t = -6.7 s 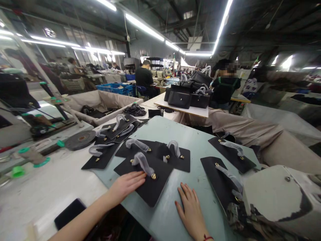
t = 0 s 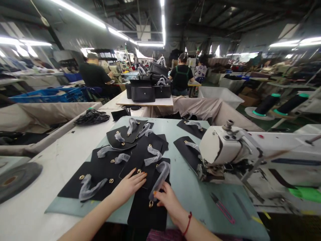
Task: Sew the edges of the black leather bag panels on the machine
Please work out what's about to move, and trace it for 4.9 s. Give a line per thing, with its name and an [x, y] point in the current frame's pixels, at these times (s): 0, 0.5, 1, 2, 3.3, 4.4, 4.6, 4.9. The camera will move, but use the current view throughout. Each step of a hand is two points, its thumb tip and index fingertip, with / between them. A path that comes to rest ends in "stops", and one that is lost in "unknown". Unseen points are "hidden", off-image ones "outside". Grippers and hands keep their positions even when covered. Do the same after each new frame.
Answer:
black leather panel with wrapped handle: [151, 194] [176, 207] [171, 228] outside outside outside outside outside
black leather panel with wrapped handle: [142, 159] [155, 168] stops
left hand: [137, 186]/[147, 181] [138, 213]/[145, 202] outside outside outside outside unknown
right hand: [156, 189]/[158, 182] [171, 194]/[175, 200] unknown

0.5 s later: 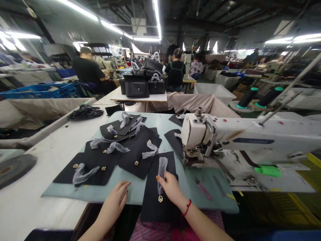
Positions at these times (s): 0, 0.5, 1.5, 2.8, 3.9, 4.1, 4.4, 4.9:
black leather panel with wrapped handle: [160, 186] [154, 202] outside [167, 211] outside outside outside outside
left hand: [128, 194]/[135, 185] [141, 214]/[146, 212] [146, 231]/[152, 225] outside/[161, 219] [147, 232]/[146, 216] unknown

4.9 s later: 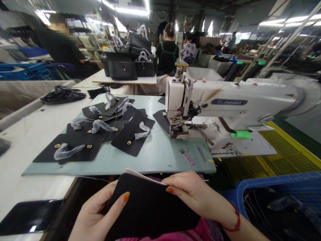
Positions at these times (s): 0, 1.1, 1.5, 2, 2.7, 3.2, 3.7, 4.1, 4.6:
black leather panel with wrapped handle: [148, 208] [151, 200] [148, 196] [148, 197] [147, 195] [148, 185] [120, 147] [153, 165] [151, 146]
left hand: [124, 197]/[128, 184] [140, 192]/[144, 191] [138, 186]/[139, 199] [140, 190]/[143, 198] [142, 187]/[143, 191] [136, 176]/[140, 185] [124, 175]/[133, 162] [144, 199]/[144, 185] [156, 155]/[157, 159]
right hand: [168, 189]/[157, 188] [154, 179]/[143, 181] [157, 177]/[148, 181] [148, 177]/[139, 180] [148, 177]/[141, 179] [154, 172]/[152, 179] [174, 165]/[165, 161] [167, 179]/[162, 181] [164, 157]/[159, 167]

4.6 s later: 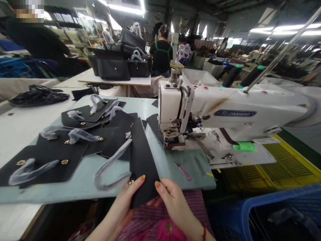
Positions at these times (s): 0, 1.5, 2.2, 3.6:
black leather panel with wrapped handle: [140, 164] [145, 131] stops
left hand: [145, 177]/[147, 179] [157, 136]/[156, 137] [156, 143]/[155, 143] [156, 140]/[156, 142]
right hand: [156, 181]/[150, 192] [165, 143]/[161, 155] [164, 143]/[163, 154] [161, 142]/[155, 151]

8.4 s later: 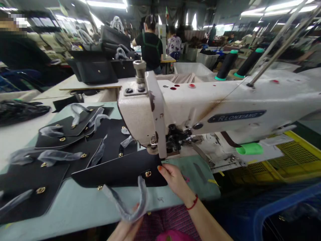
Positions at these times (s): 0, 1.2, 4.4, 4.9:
black leather panel with wrapped handle: [123, 171] [120, 175] [111, 168] [119, 160]
left hand: [139, 225]/[145, 211] [136, 169]/[140, 165] unknown
right hand: [159, 167]/[165, 177] [156, 162]/[164, 173] [157, 169]/[159, 187] [155, 160]/[159, 175]

